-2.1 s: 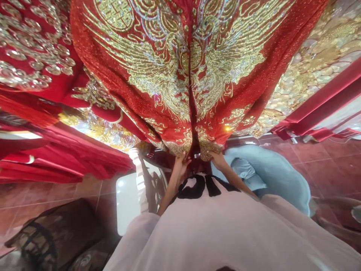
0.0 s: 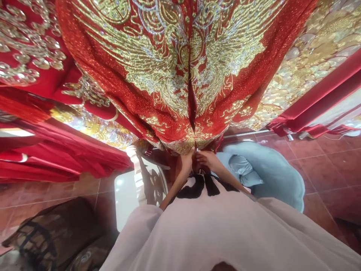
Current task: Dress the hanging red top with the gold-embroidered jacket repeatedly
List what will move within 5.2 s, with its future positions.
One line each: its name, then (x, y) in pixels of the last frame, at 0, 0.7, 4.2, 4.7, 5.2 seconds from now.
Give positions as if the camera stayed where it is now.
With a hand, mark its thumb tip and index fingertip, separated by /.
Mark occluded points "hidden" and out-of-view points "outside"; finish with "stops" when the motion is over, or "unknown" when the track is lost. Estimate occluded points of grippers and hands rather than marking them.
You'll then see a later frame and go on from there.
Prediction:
red jacket with gold phoenix embroidery: (190, 75) (189, 75) hidden hidden (130, 172)
red pleated drawstring top: hidden hidden (178, 108) (176, 96) (186, 96)
right hand: (198, 151)/(198, 153) (193, 145)/(195, 149) outside/(213, 4) outside/(250, 2) (188, 126)/(191, 130)

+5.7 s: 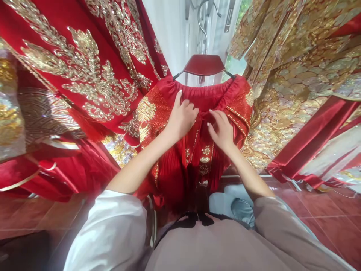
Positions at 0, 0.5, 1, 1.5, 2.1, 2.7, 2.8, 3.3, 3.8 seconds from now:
red pleated drawstring top: (197, 139) (199, 135) (201, 132) (200, 134) (198, 134) (197, 138) (196, 138) (202, 142) (202, 143)
left hand: (195, 120)/(198, 112) (194, 133)/(195, 131) (193, 133)/(192, 137) (193, 136)/(195, 140) (188, 140)/(188, 146) (180, 112)/(166, 106) (175, 112)/(165, 103) (148, 93)/(145, 97) (138, 109)/(140, 109)
right hand: (207, 128)/(204, 120) (207, 158)/(207, 153) unknown

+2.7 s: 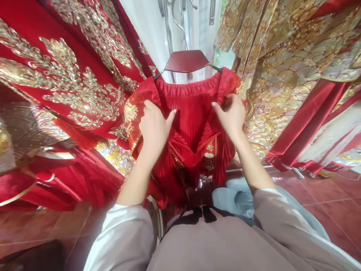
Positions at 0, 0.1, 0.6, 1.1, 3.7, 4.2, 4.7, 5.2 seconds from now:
red pleated drawstring top: (189, 135) (188, 136) (193, 139) (195, 140) (197, 142) (201, 134) (190, 130) (191, 134)
left hand: (167, 112)/(153, 107) (164, 112)/(153, 104) (132, 96)/(131, 100) (127, 113)/(128, 113) (209, 73)/(206, 66) (231, 61)/(224, 72) (221, 54)/(231, 49) (153, 113)/(142, 111)
right hand: (223, 104)/(226, 101) (219, 101)/(222, 96) (238, 79)/(245, 78) (257, 90)/(261, 86) (258, 74)/(249, 94) (261, 78)/(263, 69) (209, 98)/(206, 101) (192, 65)/(198, 68)

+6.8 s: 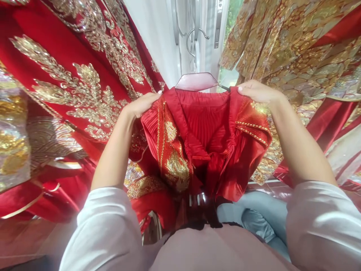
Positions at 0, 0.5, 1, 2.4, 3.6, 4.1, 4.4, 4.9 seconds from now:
red pleated drawstring top: (204, 143) (203, 144) (201, 147) (207, 147) (200, 148) (198, 148) (199, 146) (200, 141)
left hand: (162, 91)/(165, 106) (161, 124)/(158, 135) (160, 114)/(152, 115) (230, 80)/(226, 87) (159, 107)/(157, 108) (164, 105)/(161, 91) (163, 91)/(162, 97) (154, 134)/(156, 131)
right hand: (231, 91)/(232, 100) (211, 78)/(208, 78) (220, 83)/(215, 82) (264, 77)/(272, 72) (263, 85)/(270, 95) (231, 94)/(229, 92) (234, 79)/(239, 93) (254, 124)/(251, 131)

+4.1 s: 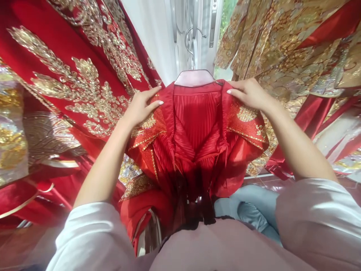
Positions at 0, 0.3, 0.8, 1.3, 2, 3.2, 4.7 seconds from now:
red pleated drawstring top: (196, 143) (197, 140) (199, 135) stops
left hand: (163, 101)/(159, 87) (162, 87)/(161, 93) (155, 128)/(156, 126) (192, 174)/(192, 169) (196, 176)/(198, 182) unknown
right hand: (227, 90)/(225, 89) (230, 76)/(234, 90) (248, 117)/(245, 125) (192, 168)/(194, 173) (197, 163)/(196, 167) (195, 148)/(194, 157) (208, 165)/(205, 171)

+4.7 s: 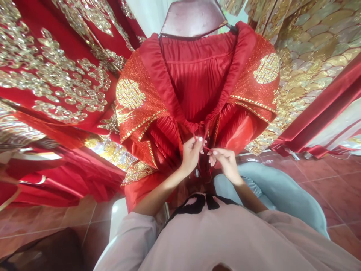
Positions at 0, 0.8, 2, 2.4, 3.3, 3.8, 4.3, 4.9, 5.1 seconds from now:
left hand: (203, 137)/(205, 143) (202, 140)/(196, 139) (127, 75)/(120, 63) (152, 89)/(151, 95) (146, 51)/(146, 61) (136, 63)/(136, 55) (200, 61)/(191, 78) (189, 76)/(186, 81) (177, 79)/(171, 84)
right hand: (211, 150)/(207, 156) (202, 145)/(205, 126) (276, 58)/(280, 78) (239, 89)/(247, 96) (226, 59)/(235, 56) (226, 87)/(224, 86) (198, 68)/(198, 66) (209, 68)/(213, 72) (223, 66)/(227, 68)

